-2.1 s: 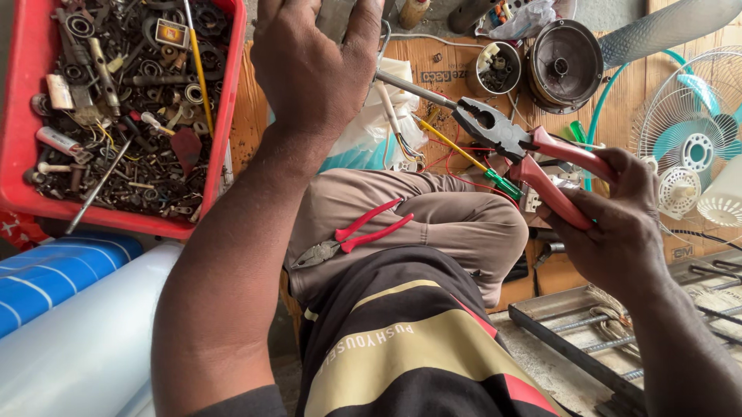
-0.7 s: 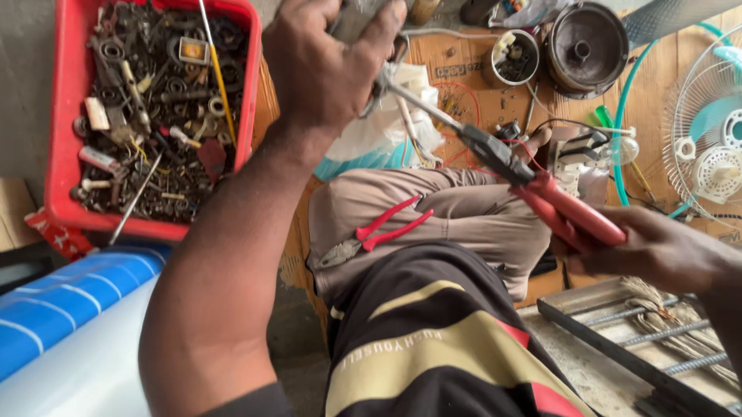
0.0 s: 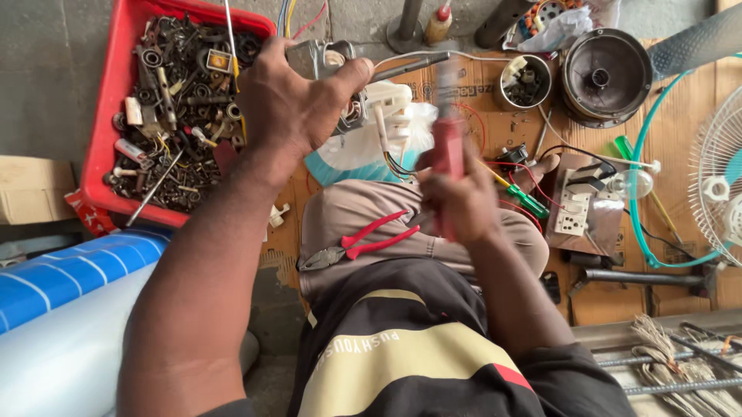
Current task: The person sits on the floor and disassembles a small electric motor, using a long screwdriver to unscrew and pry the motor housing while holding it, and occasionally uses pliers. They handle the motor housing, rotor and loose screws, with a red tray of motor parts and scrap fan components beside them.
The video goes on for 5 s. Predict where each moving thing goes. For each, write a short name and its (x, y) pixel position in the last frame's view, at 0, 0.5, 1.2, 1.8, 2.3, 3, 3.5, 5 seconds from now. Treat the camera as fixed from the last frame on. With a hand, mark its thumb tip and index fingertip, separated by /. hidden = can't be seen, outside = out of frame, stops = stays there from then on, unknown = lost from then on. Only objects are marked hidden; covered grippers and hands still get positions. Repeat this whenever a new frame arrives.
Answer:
small grey electric motor: (325, 72) (323, 75) (324, 77) (326, 76) (327, 74) (331, 76) (321, 76) (321, 89)
large pliers with faded red handles: (448, 139) (451, 145) (490, 218) (422, 119) (483, 108) (445, 119) (466, 105) (509, 283)
left hand: (357, 72)/(311, 62) (353, 64)/(311, 58) (350, 85)/(305, 44) (352, 84)/(321, 39) (344, 88)/(322, 48) (347, 85)/(325, 49) (338, 80)/(316, 54) (273, 121)/(271, 110)
right hand: (433, 174)/(445, 131) (403, 170)/(418, 114) (472, 257)/(473, 207) (393, 180)/(406, 122) (422, 170)/(442, 103) (392, 186)/(418, 114) (399, 165)/(423, 92) (442, 60)/(442, 15)

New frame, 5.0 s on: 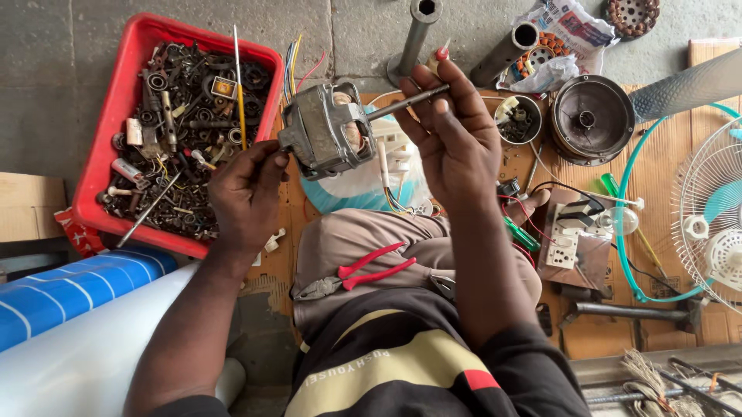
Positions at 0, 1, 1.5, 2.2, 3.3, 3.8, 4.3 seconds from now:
small grey electric motor: (329, 130) (315, 137) (307, 137) (308, 138) (360, 120) (372, 115) (379, 112)
left hand: (280, 157)/(278, 146) (259, 156)/(271, 160) (261, 164)/(271, 154) (254, 160)/(268, 174) (270, 158)/(274, 147) (278, 153)/(285, 151) (279, 146)/(291, 167)
right hand: (447, 108)/(448, 67) (427, 101)/(444, 78) (414, 92)/(422, 62) (420, 92)/(436, 71) (478, 98)/(490, 69) (445, 104)/(461, 75) (451, 96)/(473, 99)

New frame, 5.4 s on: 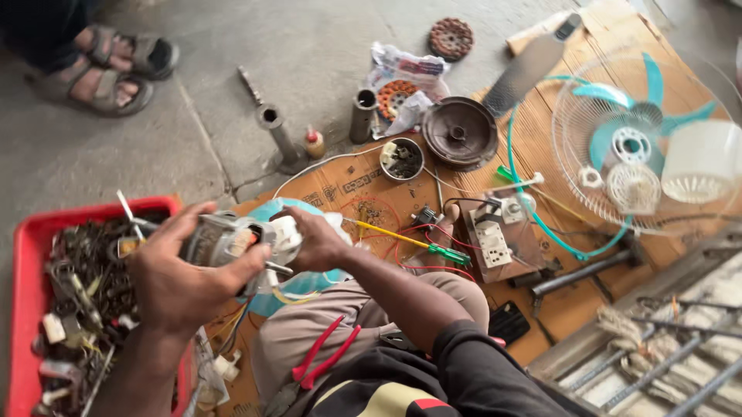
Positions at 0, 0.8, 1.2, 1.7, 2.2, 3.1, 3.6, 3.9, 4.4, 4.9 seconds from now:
small grey electric motor: (226, 243) (175, 203) (203, 210) (215, 203) (230, 185) (242, 169) (223, 171) (240, 177) (236, 181) (225, 182)
long yellow screwdriver with green handle: (406, 239) (406, 239) (406, 239) (390, 233) (403, 235) (409, 170) (413, 212) (412, 213) (380, 231) (385, 213)
white and teal fan stand in plastic wrap: (284, 246) (265, 228) (268, 224) (285, 246) stops
left hand: (266, 244)/(217, 199) (204, 198)/(168, 166) (230, 212)/(185, 173) (248, 209)/(184, 166) (270, 176)/(197, 149) (278, 144)/(204, 143) (275, 148)/(201, 150) (275, 154)/(202, 148) (259, 165)/(194, 153) (254, 166)/(190, 154)
right hand: (271, 270)/(268, 209) (205, 247)/(221, 204) (212, 242)/(231, 188) (423, 258)/(440, 243) (445, 252)/(452, 247) (534, 189)/(511, 172) (538, 258)/(518, 236) (534, 267)/(520, 244) (495, 269)/(474, 291) (491, 246)/(501, 219)

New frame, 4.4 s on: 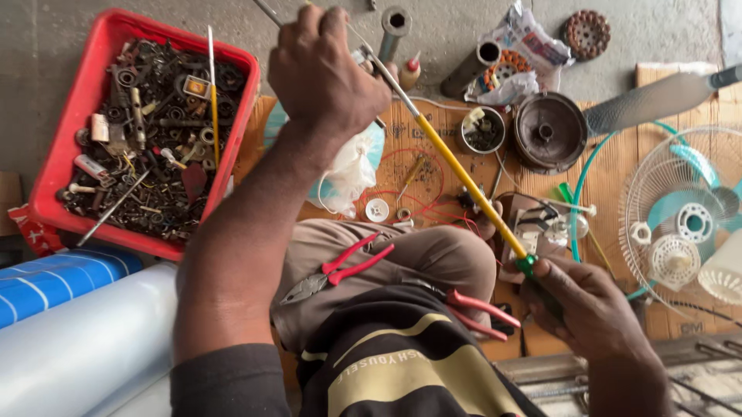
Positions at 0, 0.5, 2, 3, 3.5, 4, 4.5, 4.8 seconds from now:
long yellow screwdriver with green handle: (466, 180) (493, 159) (476, 170) (486, 156) (492, 152) (486, 154) stops
right hand: (547, 264)/(513, 275) (566, 241)/(586, 222) (560, 251)/(549, 232) (587, 225)/(581, 213) (585, 226)/(582, 206) (571, 234)/(562, 215) (568, 228)/(554, 226) (544, 232)/(539, 234)

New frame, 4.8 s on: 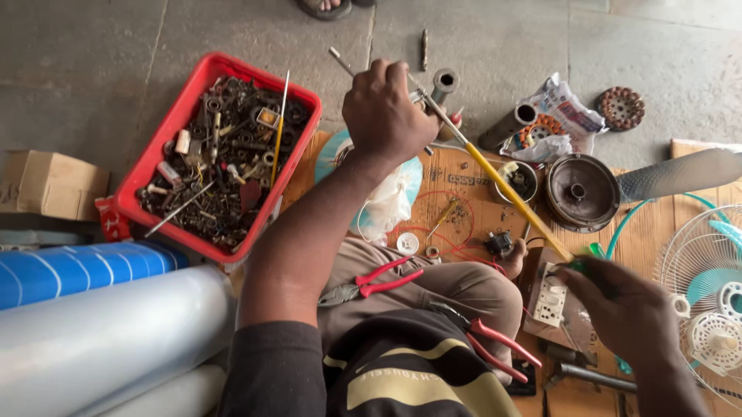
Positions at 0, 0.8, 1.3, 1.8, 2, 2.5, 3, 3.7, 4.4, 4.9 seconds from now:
long yellow screwdriver with green handle: (518, 202) (515, 211) (516, 210) (506, 215) (526, 206) (537, 202) (512, 214) (518, 212) (501, 222) (491, 225)
left hand: (433, 103)/(401, 74) (436, 104)/(403, 71) (442, 107)/(403, 70) (445, 105)/(404, 71) (447, 111)/(402, 74) (444, 108)/(403, 72) (439, 107)/(403, 72) (440, 110)/(403, 74) (435, 111)/(403, 73) (426, 117)/(397, 80)
right hand: (572, 281)/(567, 284) (622, 286)/(594, 266) (592, 309)/(608, 264) (590, 284)/(567, 288) (594, 292)/(598, 276) (612, 277)/(625, 266) (593, 293)/(581, 280) (589, 295)/(585, 285) (581, 294)/(549, 298) (567, 307)/(549, 303)

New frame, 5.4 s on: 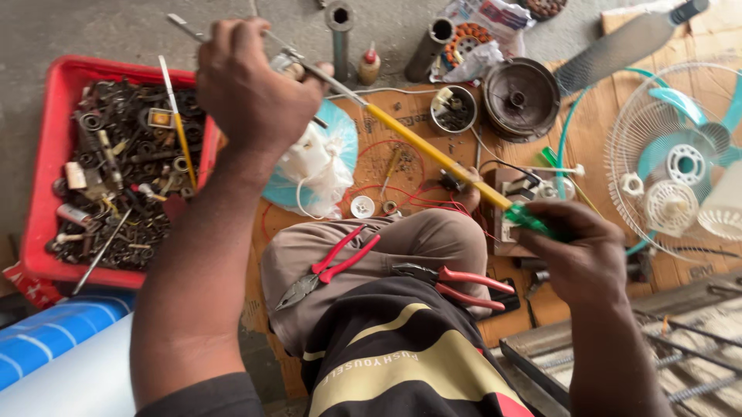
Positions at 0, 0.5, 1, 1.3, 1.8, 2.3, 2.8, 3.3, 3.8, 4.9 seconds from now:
small grey electric motor: (283, 70) (287, 63) (290, 62) (288, 56) (290, 64) (291, 64) (275, 80) (272, 79) stops
long yellow screwdriver with green handle: (438, 156) (440, 150) (438, 160) (441, 153) (443, 155) (446, 158) (419, 170) (427, 165) (420, 172) (424, 166)
left hand: (314, 65)/(265, 26) (325, 58)/(267, 21) (328, 61)/(276, 14) (321, 60)/(301, 29) (321, 64)/(303, 46) (317, 63)/(299, 46) (304, 77)/(280, 75) (308, 77)/(278, 76) (309, 79)/(284, 68) (306, 81)/(294, 63)
right hand: (523, 225)/(516, 207) (545, 218)/(538, 201) (530, 213)/(502, 224) (530, 211)/(516, 203) (533, 218)/(521, 204) (521, 236)/(523, 204) (518, 234)/(512, 216) (527, 234)/(523, 216) (522, 226)/(497, 224) (537, 230)/(521, 212)

